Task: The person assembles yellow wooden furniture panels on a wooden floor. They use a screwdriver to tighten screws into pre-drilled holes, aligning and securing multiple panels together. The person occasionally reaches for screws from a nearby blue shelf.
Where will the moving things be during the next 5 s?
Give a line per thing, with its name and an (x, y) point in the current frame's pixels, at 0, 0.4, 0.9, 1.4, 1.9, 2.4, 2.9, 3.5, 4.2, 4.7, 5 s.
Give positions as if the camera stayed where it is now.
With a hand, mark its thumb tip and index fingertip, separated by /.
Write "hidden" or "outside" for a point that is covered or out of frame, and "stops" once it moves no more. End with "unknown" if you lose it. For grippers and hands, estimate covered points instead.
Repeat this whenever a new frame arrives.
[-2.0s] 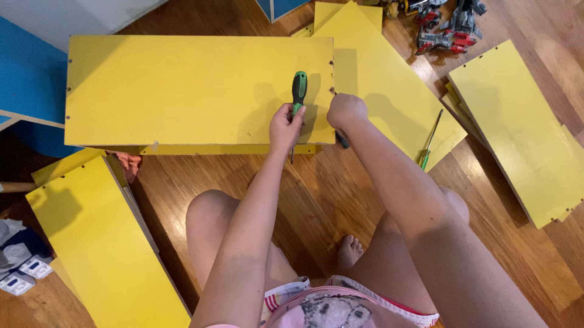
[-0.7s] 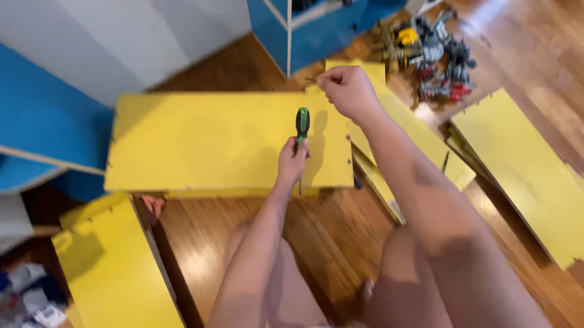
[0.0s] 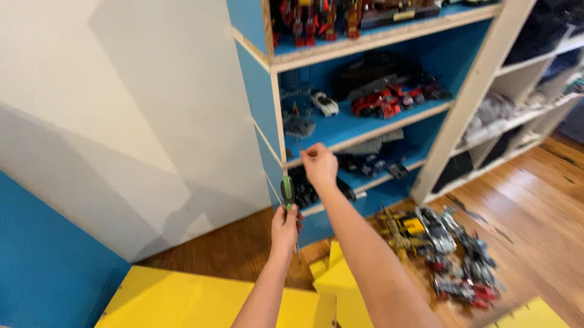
green and black screwdriver: (290, 208) (293, 209) (305, 231) (363, 257) (376, 313) outside outside outside outside outside outside
yellow panel assembly: (217, 310) (217, 310) (217, 310) (217, 310) (242, 288) (238, 284) (232, 302) (226, 314) (226, 324) outside outside
left hand: (294, 204)/(298, 210) (297, 206)/(301, 211) (311, 237)/(313, 236) outside/(302, 301) (232, 327)/(235, 316) (231, 327)/(235, 320) outside outside outside outside outside
right hand: (302, 150)/(309, 152) (292, 145)/(295, 148) (307, 209)/(302, 206) (348, 231)/(351, 228) (349, 277)/(356, 282) outside (358, 295)/(362, 287) (309, 304)/(312, 298) outside outside outside

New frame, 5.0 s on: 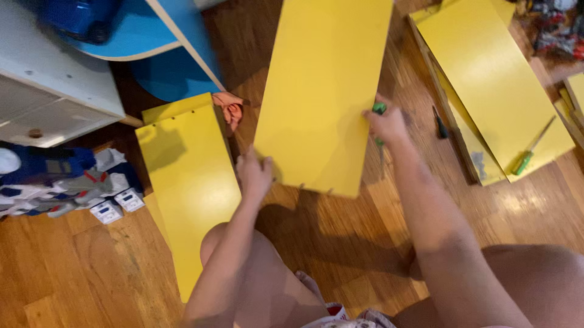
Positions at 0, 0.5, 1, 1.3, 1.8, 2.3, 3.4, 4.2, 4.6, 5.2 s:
green and black screwdriver: (380, 135) (424, 107) (467, 117) (466, 133) (465, 128) (468, 134) (459, 116) hidden hidden hidden
yellow panel assembly: (328, 73) (372, 50) (423, 57) (432, 62) (542, 17) stops
left hand: (268, 158)/(251, 143) (330, 150)/(312, 125) (392, 133)/(398, 115) (391, 141)/(400, 125) (443, 145)/(445, 139) (438, 153)/(439, 140) (435, 138)/(426, 127) (438, 134)/(427, 123) (425, 140)/(418, 132) (429, 141)/(425, 128)
right hand: (366, 114)/(370, 100) (411, 110)/(422, 98) (493, 89)/(474, 105) (473, 113)/(458, 128) (454, 120)/(451, 121) (440, 135)/(460, 147) (442, 112)/(451, 111) (435, 126)/(454, 108) (455, 137)/(441, 131) (449, 138)/(428, 135)

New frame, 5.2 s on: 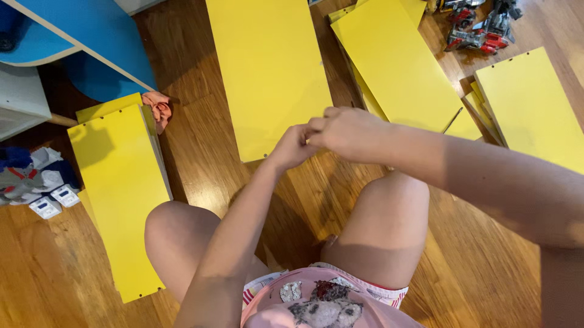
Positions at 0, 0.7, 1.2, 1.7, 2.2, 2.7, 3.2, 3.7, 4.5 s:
green and black screwdriver: hidden (316, 117) (314, 117) (314, 128) (317, 130) hidden hidden hidden hidden
left hand: (329, 147)/(329, 134) (328, 133)/(318, 129) (323, 135)/(321, 126) (326, 144)/(320, 137) (324, 139)/(320, 131) (324, 139)/(320, 126) (324, 139)/(323, 129) (325, 146)/(323, 135) (324, 151)/(319, 139)
right hand: (329, 145)/(310, 142) (314, 131)/(335, 117) (313, 133)/(331, 113) (313, 139)/(329, 120) (318, 144)/(307, 130) (316, 142)/(306, 128) (313, 140)/(310, 125) (320, 145)/(315, 125) (325, 147)/(308, 137)

